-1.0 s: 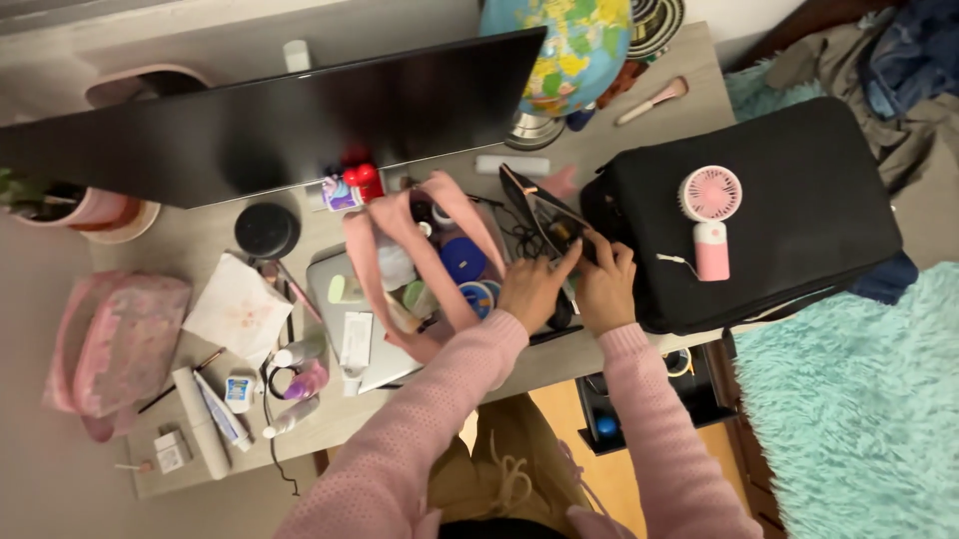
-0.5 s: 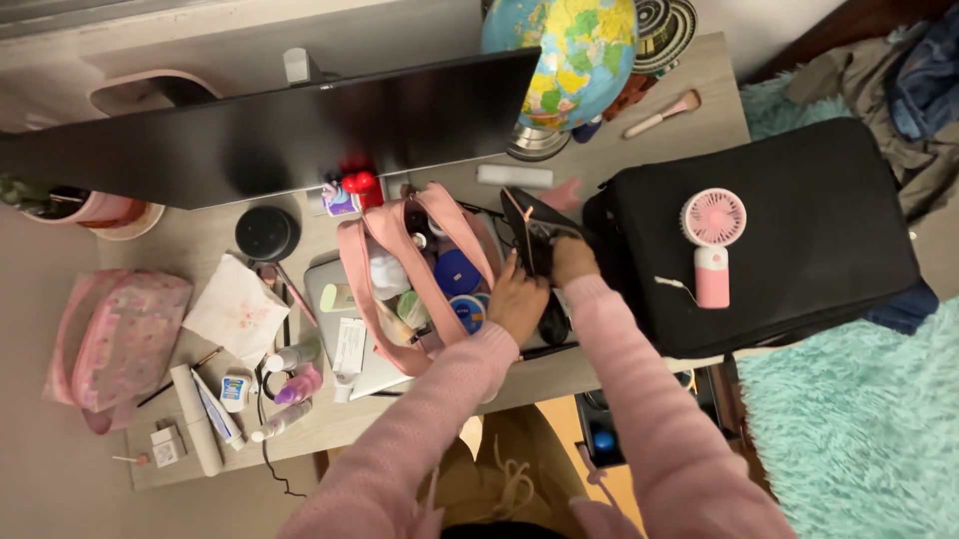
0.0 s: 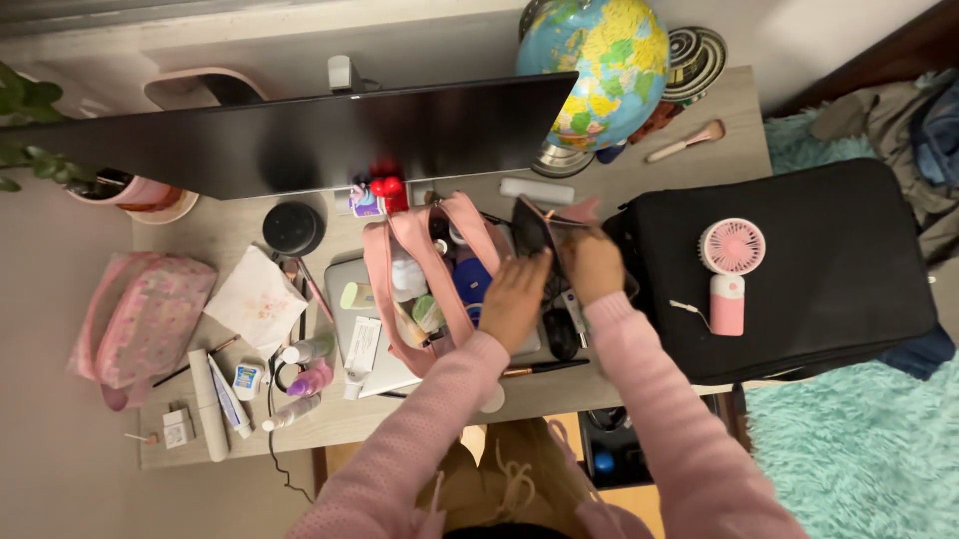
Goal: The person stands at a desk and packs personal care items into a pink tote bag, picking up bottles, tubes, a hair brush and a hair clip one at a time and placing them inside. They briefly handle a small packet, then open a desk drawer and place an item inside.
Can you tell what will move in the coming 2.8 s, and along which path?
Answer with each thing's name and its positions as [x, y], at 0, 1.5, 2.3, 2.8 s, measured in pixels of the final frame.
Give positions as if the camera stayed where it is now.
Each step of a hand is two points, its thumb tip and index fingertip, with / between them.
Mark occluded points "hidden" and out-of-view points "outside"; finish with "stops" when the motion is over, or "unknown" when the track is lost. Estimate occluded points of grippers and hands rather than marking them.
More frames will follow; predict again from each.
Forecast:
small white bottle with orange cap: hidden outside outside [772, 534]
black desk drawer: [653, 440] [653, 440] [653, 440] [672, 431]
left hand: [538, 284]/[547, 250] outside outside [712, 520]/[710, 480]
right hand: [565, 249]/[570, 241] outside outside [785, 520]/[810, 502]

